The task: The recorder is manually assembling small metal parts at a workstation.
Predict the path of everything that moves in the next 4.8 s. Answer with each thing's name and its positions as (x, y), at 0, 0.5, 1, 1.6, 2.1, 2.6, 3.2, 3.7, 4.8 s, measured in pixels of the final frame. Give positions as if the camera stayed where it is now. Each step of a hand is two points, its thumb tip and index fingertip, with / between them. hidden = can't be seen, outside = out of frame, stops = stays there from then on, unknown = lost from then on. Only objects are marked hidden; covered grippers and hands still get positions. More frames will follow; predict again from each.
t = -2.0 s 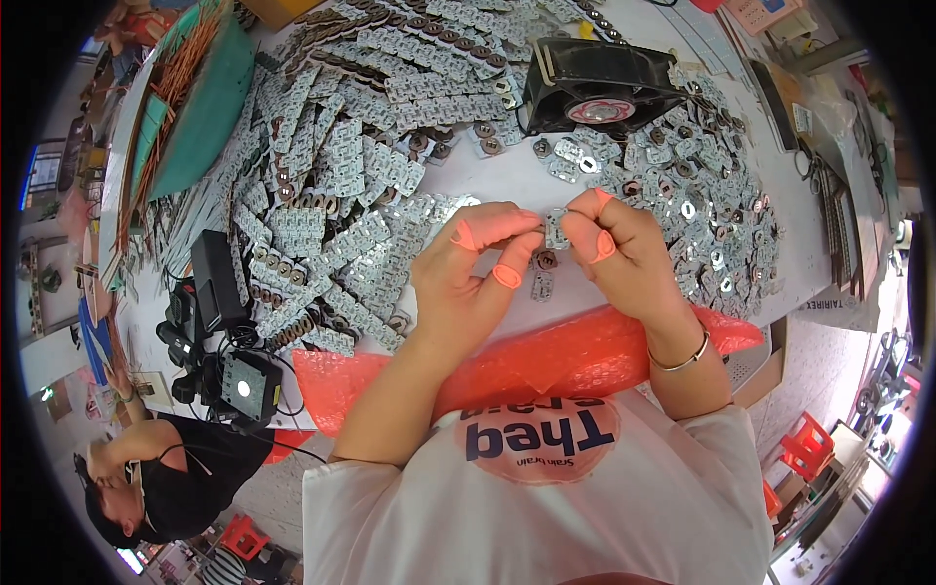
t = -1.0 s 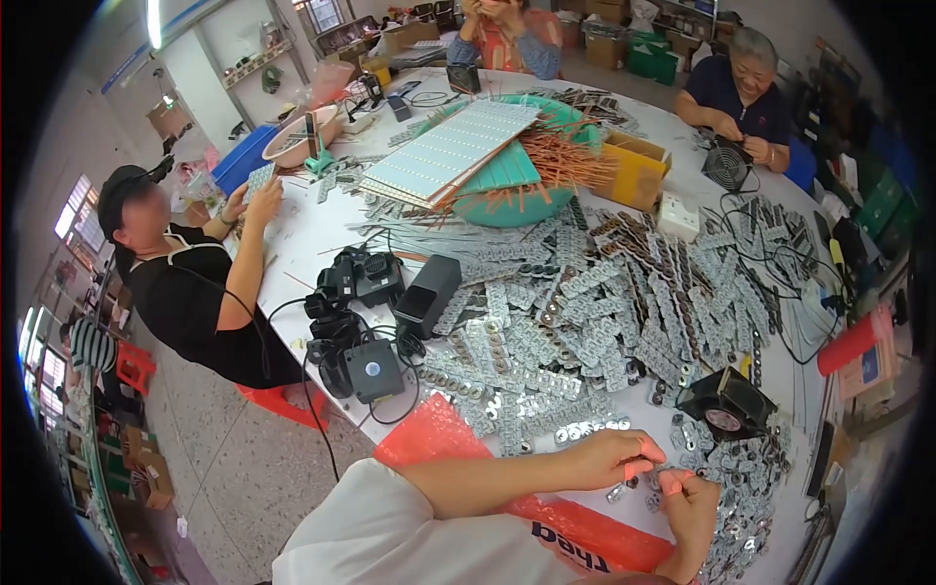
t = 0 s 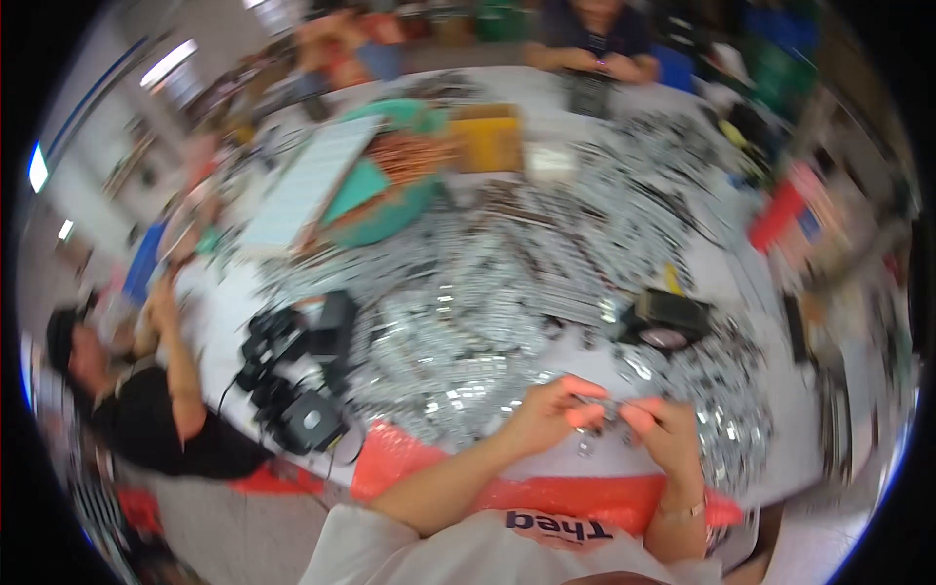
short metal plate strip: (610, 407) (592, 417) (610, 407) (610, 406) (601, 411) (607, 420) (611, 408) (617, 398) (608, 432)
left hand: (596, 417)/(601, 400) (585, 417)/(583, 404) (589, 416)/(595, 402) (589, 411)/(596, 400) (592, 415)/(602, 397) (597, 421)/(606, 402) (598, 430)/(597, 400) (594, 420)/(599, 390) (612, 445)/(615, 420)
right hand: (626, 413)/(623, 409) (603, 426)/(603, 426) (620, 401)/(621, 420) (621, 402)/(621, 423) (618, 417)/(615, 422) (616, 418)/(614, 428) (626, 406)/(615, 411) (634, 394)/(622, 404) (681, 382)/(669, 392)

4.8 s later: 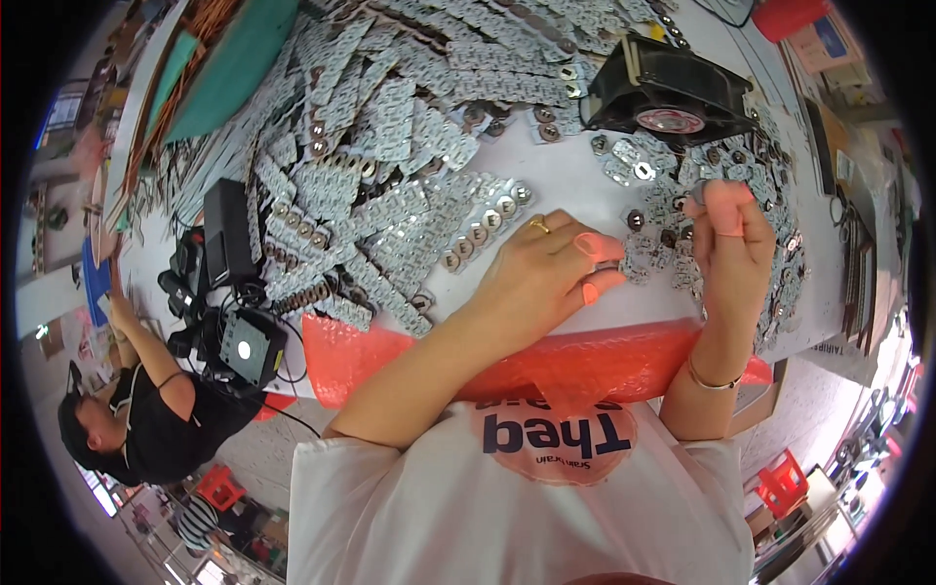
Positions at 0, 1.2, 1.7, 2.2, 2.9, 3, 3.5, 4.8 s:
long metal plate strip with round discs: (487, 225) (569, 272) (597, 248) (597, 237) (600, 226) (594, 227) (570, 251) (574, 236)
left hand: (614, 284)/(614, 249) (567, 276)/(565, 272) (574, 258)/(580, 241) (579, 248)/(586, 232) (579, 241)/(590, 217) (580, 241)/(590, 214) (576, 267)/(573, 235) (581, 247)/(583, 224)
right hand: (708, 194)/(690, 206) (607, 267)/(606, 268) (625, 240)/(631, 248) (628, 231)/(633, 241) (631, 229)/(632, 232) (629, 234)/(624, 234) (636, 250)/(622, 246) (619, 234)/(621, 248)

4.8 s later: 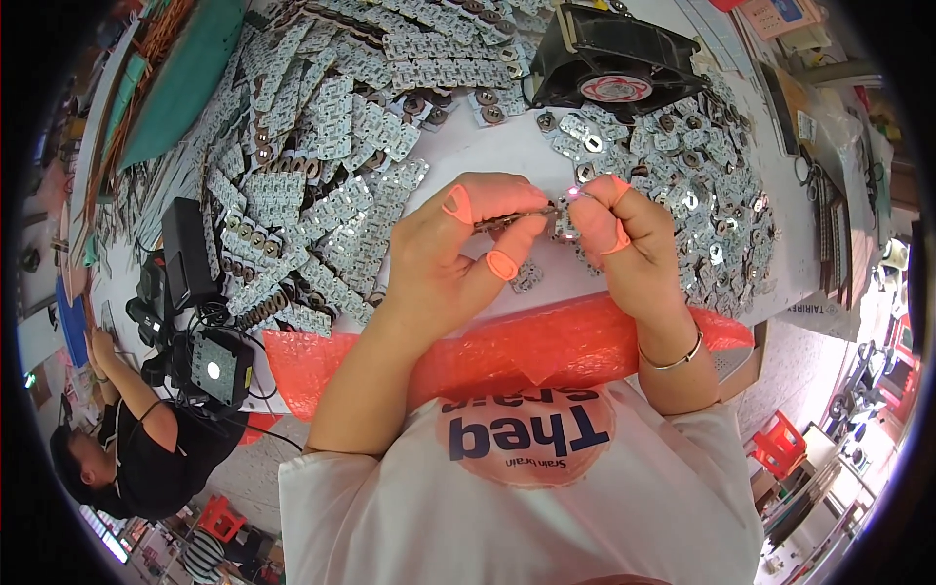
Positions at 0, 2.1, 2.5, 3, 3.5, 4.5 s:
long metal plate strip with round discs: (524, 216) (559, 221) (554, 207) (528, 218) (560, 216) (563, 208)
right hand: (571, 209)/(576, 224) (579, 211)/(585, 224) (586, 209)/(582, 206) (574, 227)/(570, 228) (586, 209)/(581, 217) (586, 202)/(582, 211)

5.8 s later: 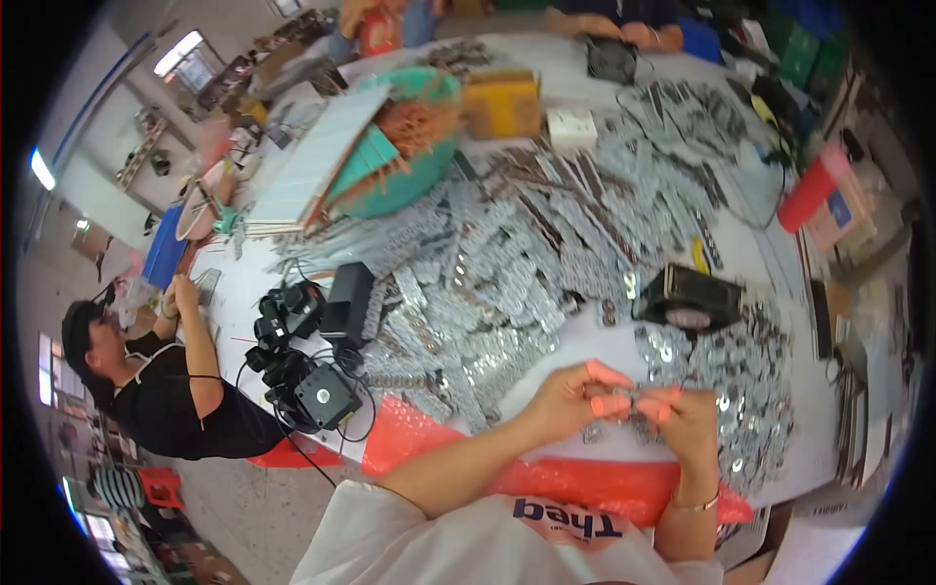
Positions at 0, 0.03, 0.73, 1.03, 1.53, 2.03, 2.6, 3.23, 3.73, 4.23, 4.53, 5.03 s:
long metal plate strip with round discs: (626, 395) (625, 397) (625, 386) (631, 397) (636, 397) (623, 388) (625, 404) (645, 406) hidden hidden hidden hidden
small metal plate segment: (592, 433) (592, 433) (592, 433) (592, 433) (592, 433) (592, 433) (592, 433) (592, 433) (592, 433) (592, 433) (588, 421) (611, 394)
left hand: (616, 403)/(619, 384) (618, 403)/(622, 384) (613, 395)/(618, 377) (612, 404)/(621, 390) (617, 406)/(629, 393) (615, 401)/(625, 383) (612, 405)/(626, 386) (626, 420)/(624, 396) (580, 437)/(584, 396) (574, 444)/(571, 404) (584, 433)/(589, 402) (601, 394)/(602, 372)
right hand: (638, 404)/(637, 399) (638, 405)/(637, 400) (653, 385)/(646, 391) (641, 399)/(641, 407) (645, 393)/(643, 402) (647, 397)/(642, 388) (634, 401)/(629, 408) (664, 388)/(659, 399) (631, 393)/(622, 388) (613, 398)/(609, 394) (659, 386)/(653, 389) (632, 404)/(625, 402)

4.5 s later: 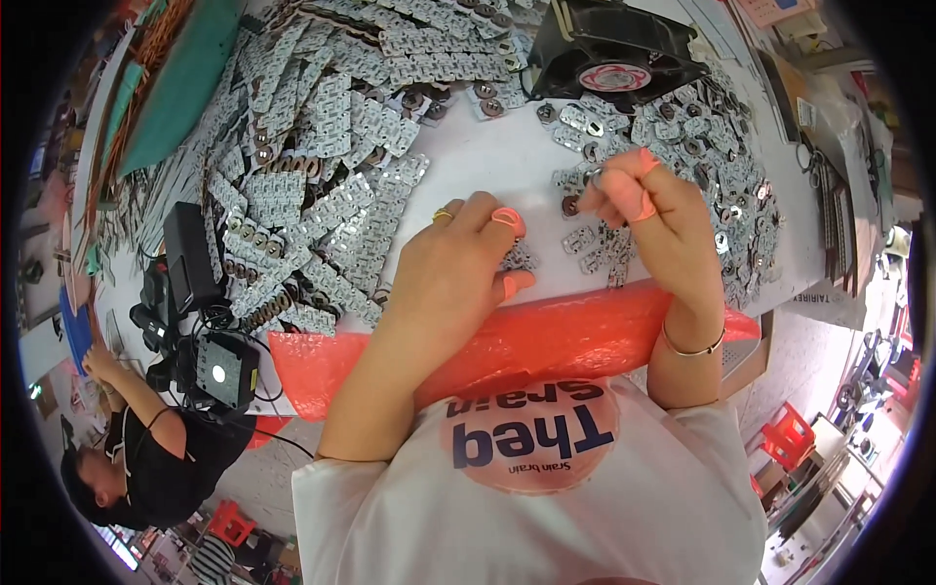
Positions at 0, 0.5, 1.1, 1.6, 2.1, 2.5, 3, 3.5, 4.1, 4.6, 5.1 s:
small metal plate segment: (518, 259) (534, 214) (562, 216) (557, 210) (559, 206) (548, 206) (567, 205) (581, 215) hidden hidden hidden
long metal plate strip with round discs: (398, 189) (398, 189) (398, 189) (398, 189) (398, 189) (398, 189) (398, 189) (398, 189) (456, 193) (503, 198) (528, 223)
left hand: (521, 274)/(510, 231) (520, 217)/(512, 186) (544, 234)/(534, 205) (536, 221)/(527, 195) (536, 224)/(537, 202) (534, 221)/(538, 194) (545, 221)/(542, 191) (586, 245)/(568, 204) (422, 202)/(429, 167) (483, 212)/(449, 195) (524, 222)/(523, 189)
right hand: (604, 186)/(596, 191) (572, 221)/(561, 219) (592, 201)/(579, 213) (576, 202)/(575, 214) (573, 211)/(571, 208) (564, 212)/(552, 219) (574, 201)/(576, 214) (601, 194)/(606, 216) (568, 231)/(570, 234) (565, 219)/(567, 224) (585, 202)/(581, 208)

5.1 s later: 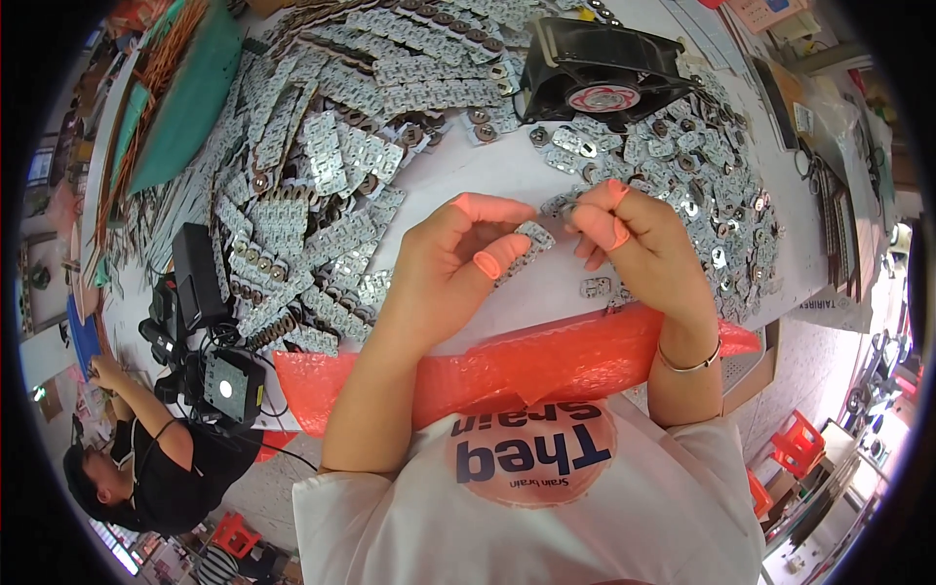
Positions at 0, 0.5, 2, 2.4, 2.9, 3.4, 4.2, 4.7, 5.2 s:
long metal plate strip with round discs: (524, 246) (527, 266) (543, 234) (551, 234) (547, 231) (544, 233) (515, 248) (531, 253) (556, 238)
left hand: (519, 245)/(517, 213) (532, 272)/(534, 224) (524, 252)/(524, 226) (528, 252)/(527, 227) (529, 244)/(524, 218) (529, 246)/(532, 223) (525, 262)/(512, 238) (535, 263)/(528, 237) (535, 250)/(534, 228)
right hand: (578, 224)/(575, 230) (569, 258)/(575, 260) (569, 228)/(577, 237) (572, 230)/(581, 235) (567, 226)/(578, 237) (589, 225)/(579, 218) (566, 250)/(569, 255) (571, 237)/(584, 254) (571, 231)/(583, 250)

